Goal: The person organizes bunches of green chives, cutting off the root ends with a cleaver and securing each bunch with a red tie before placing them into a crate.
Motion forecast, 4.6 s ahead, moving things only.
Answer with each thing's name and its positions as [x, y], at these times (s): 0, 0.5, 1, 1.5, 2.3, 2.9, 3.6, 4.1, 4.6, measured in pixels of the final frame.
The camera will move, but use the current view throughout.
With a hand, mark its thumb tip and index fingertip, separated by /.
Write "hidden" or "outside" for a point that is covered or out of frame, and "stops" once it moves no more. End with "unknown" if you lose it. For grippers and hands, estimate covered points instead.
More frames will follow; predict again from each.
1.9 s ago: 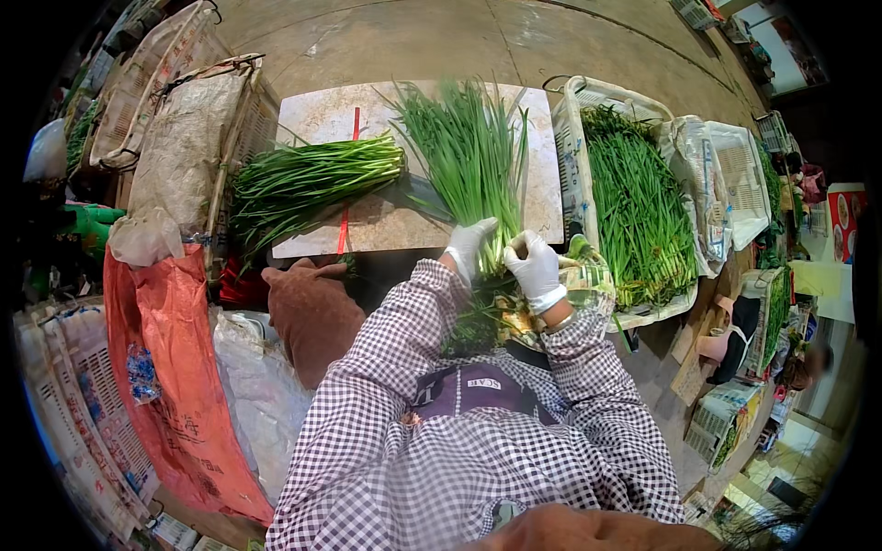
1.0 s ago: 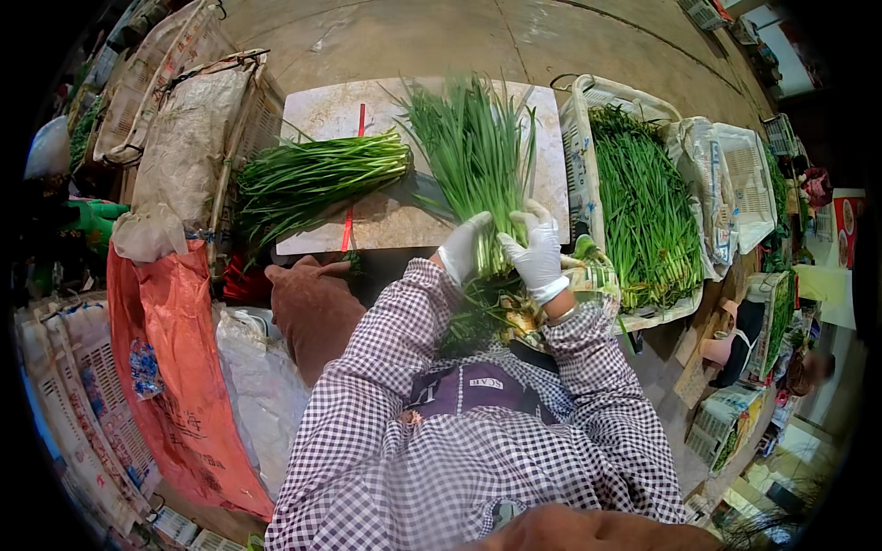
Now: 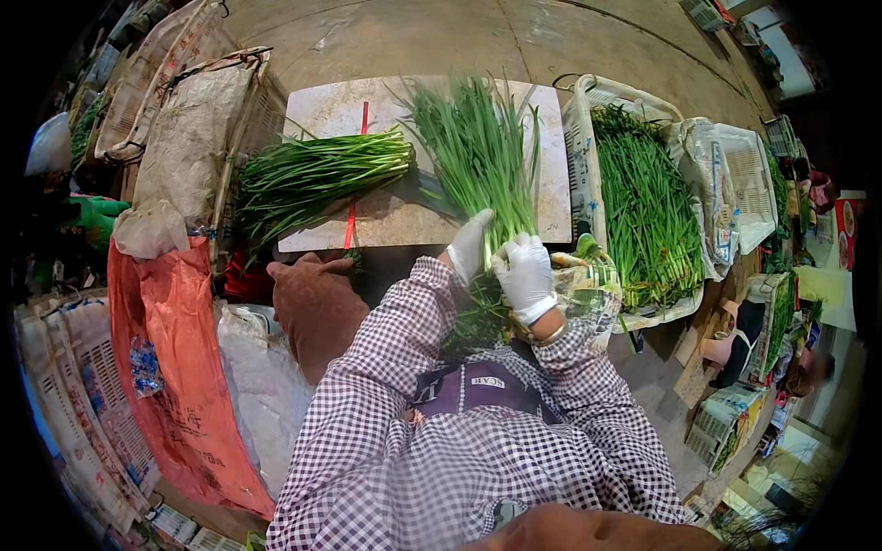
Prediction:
left hand: [491, 209]/[507, 210] [482, 210]/[504, 215] [487, 206]/[503, 218] [475, 213]/[495, 219] [485, 217]/[499, 218] [481, 214]/[494, 218] [468, 214]/[491, 215] [465, 215]/[493, 216] [480, 210]/[503, 218]
right hand: [497, 257]/[505, 259] [524, 285]/[525, 281] [509, 225]/[513, 218] [522, 218]/[519, 221] [500, 228]/[510, 228] [504, 354]/[502, 345] [509, 237]/[516, 219] [505, 241]/[510, 230] [508, 242]/[510, 230]

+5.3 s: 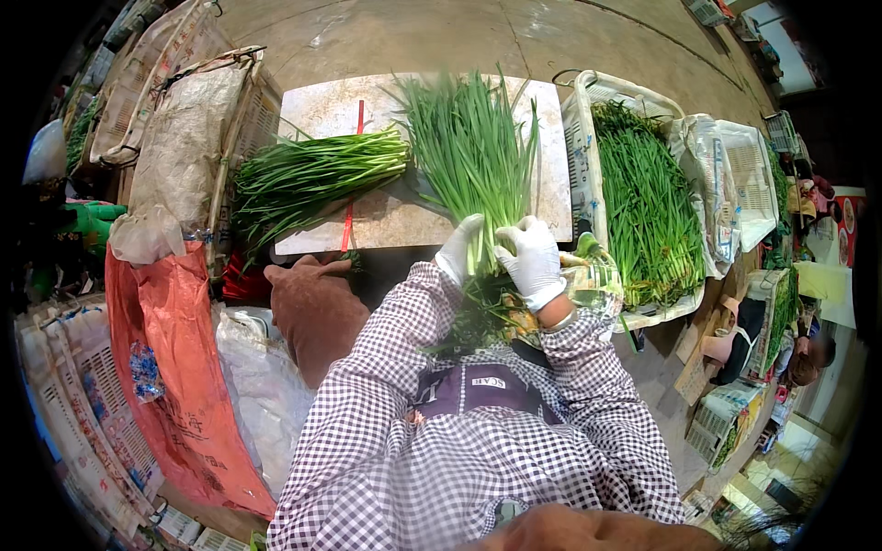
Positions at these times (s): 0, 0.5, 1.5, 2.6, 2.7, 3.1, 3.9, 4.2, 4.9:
left hand: [479, 214]/[498, 220] [478, 213]/[496, 219] [465, 200]/[490, 201] [480, 216]/[485, 218] [481, 215]/[486, 218] [481, 214]/[491, 216] [466, 202]/[481, 204] stops
right hand: [500, 250]/[505, 239] [498, 237]/[504, 235] [517, 231]/[523, 221] [489, 222]/[498, 220] [492, 228]/[500, 224] [497, 297]/[503, 292] [491, 253]/[505, 250] [494, 235]/[506, 226] [498, 218]/[498, 215]

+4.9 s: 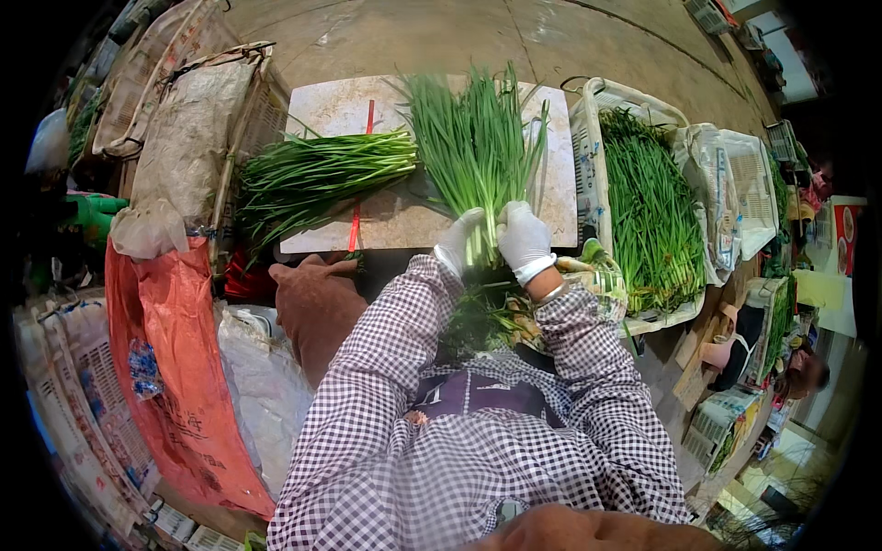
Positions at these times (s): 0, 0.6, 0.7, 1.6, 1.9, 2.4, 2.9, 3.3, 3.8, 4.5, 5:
bunch of green chives: [480, 157] [479, 157] [476, 155] [481, 159] [483, 159] [494, 160] [492, 155] [505, 165] [572, 181] [225, 149] [305, 171]
left hand: [479, 207]/[492, 211] [496, 213]/[505, 220] [491, 215]/[500, 222] [482, 212]/[499, 216] [484, 213]/[500, 215] [522, 216]/[526, 214] [544, 224]/[551, 233] [543, 214]/[559, 206] [441, 197]/[435, 180] [417, 99]/outside [363, 169]/[362, 146]
right hand: [505, 221]/[506, 219] [492, 251]/[494, 244] [489, 269]/[487, 262] [511, 220]/[519, 216] [516, 242]/[524, 238] [517, 223]/[516, 212] [533, 252]/[536, 226] [554, 256]/[574, 207] [657, 194]/[650, 174] [426, 27]/[413, 10] [379, 168]/[375, 153]

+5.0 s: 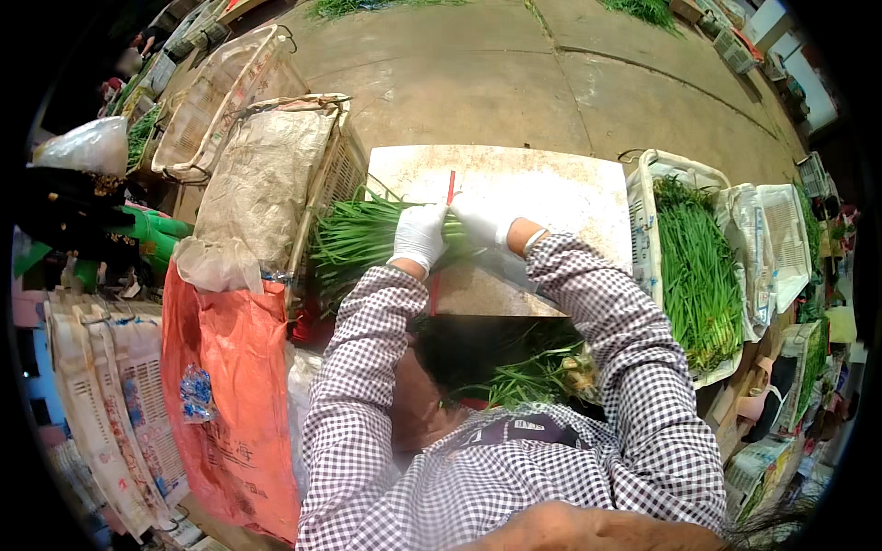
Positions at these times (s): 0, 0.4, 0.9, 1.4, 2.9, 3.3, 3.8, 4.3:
bunch of dark green chives: [365, 264] [365, 264] [365, 264] [374, 252] [388, 235] [384, 236] [385, 238] [374, 238]
left hand: [444, 234]/[445, 213] [439, 251]/[447, 237] [443, 248]/[449, 238] [438, 256]/[449, 237] [443, 262]/[442, 197] [443, 255]/[446, 202] [448, 258]/[448, 201] [438, 262]/[437, 197]
right hand: [461, 236]/[456, 220] [480, 227]/[479, 222] [466, 229]/[470, 221] [483, 220]/[481, 214] [514, 218]/[506, 204] [521, 224]/[517, 210] [465, 243]/[486, 205] [463, 251]/[459, 200]

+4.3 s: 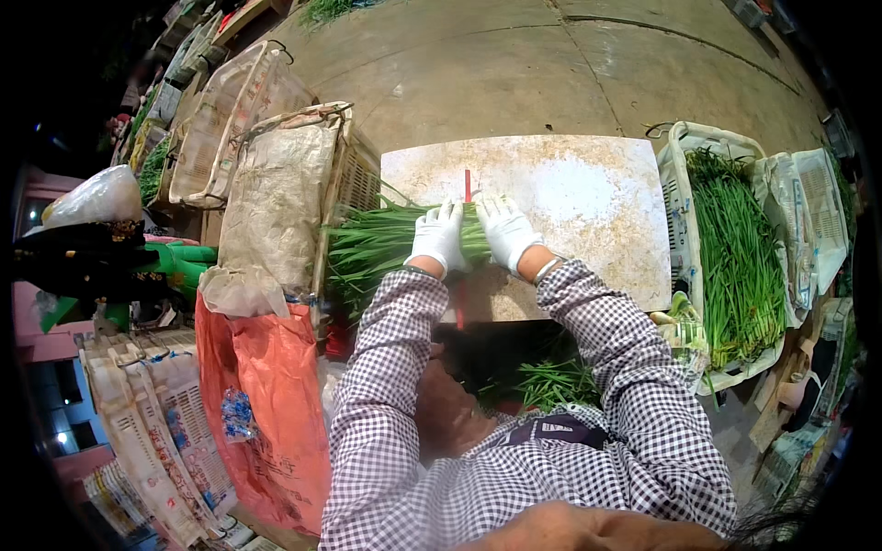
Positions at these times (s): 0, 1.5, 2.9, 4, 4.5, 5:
left hand: [466, 268]/[457, 201] [470, 262]/[462, 221] stops
right hand: [491, 254]/[480, 201] [479, 239]/[474, 222] [476, 264]/[478, 257] [509, 243]/[511, 236] [499, 229]/[518, 205] [506, 212]/[518, 189]

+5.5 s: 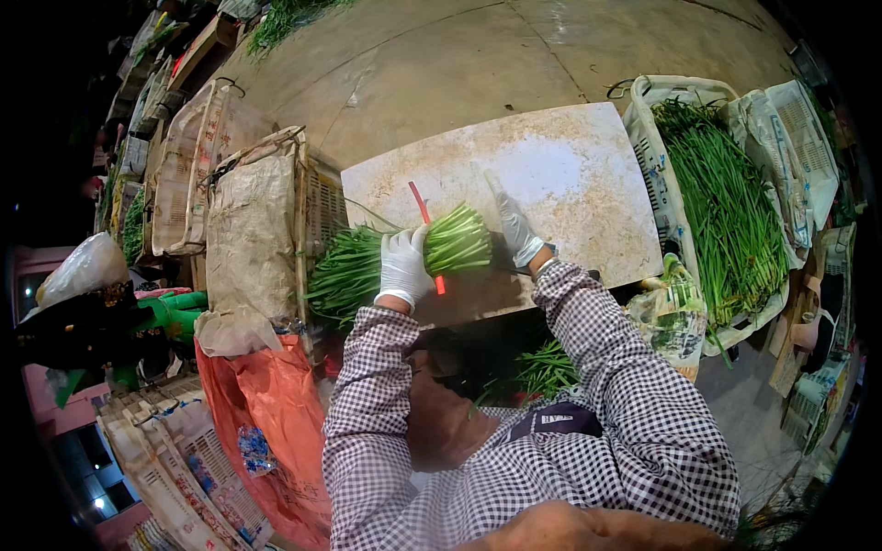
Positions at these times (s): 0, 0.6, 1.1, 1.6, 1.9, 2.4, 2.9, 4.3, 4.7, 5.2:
bunch of green chives: [384, 258] [379, 262] [376, 263] [368, 267] [369, 274] [363, 263] [352, 243] [343, 263] [348, 268] [370, 273]
bunch of dark green chives: [375, 266] [373, 271] [370, 274] [363, 277] [365, 284] [359, 273] [350, 253] [342, 272] [346, 277] [368, 280]
red tie strip: [422, 208] [422, 213] [417, 214] [431, 272] [434, 273] [420, 261] [422, 221] hidden hidden hidden
left hand: [438, 270]/[425, 226] [443, 271]/[431, 224] [442, 268]/[426, 228] [444, 265]/[423, 221] [445, 269]/[421, 236] [421, 224]/[420, 221] [427, 191]/[427, 181] [446, 220]/[441, 215] [438, 203]/[430, 197] [453, 255]/[438, 257]
right hand: [491, 198]/[482, 190] [413, 202]/[418, 188] [417, 199]/[422, 194] [435, 253]/[428, 243] [441, 247]/[432, 235] [436, 227]/[430, 219] [428, 191]/[434, 190] [430, 265]/[419, 254] [425, 258]/[418, 245] [425, 235]/[433, 233]

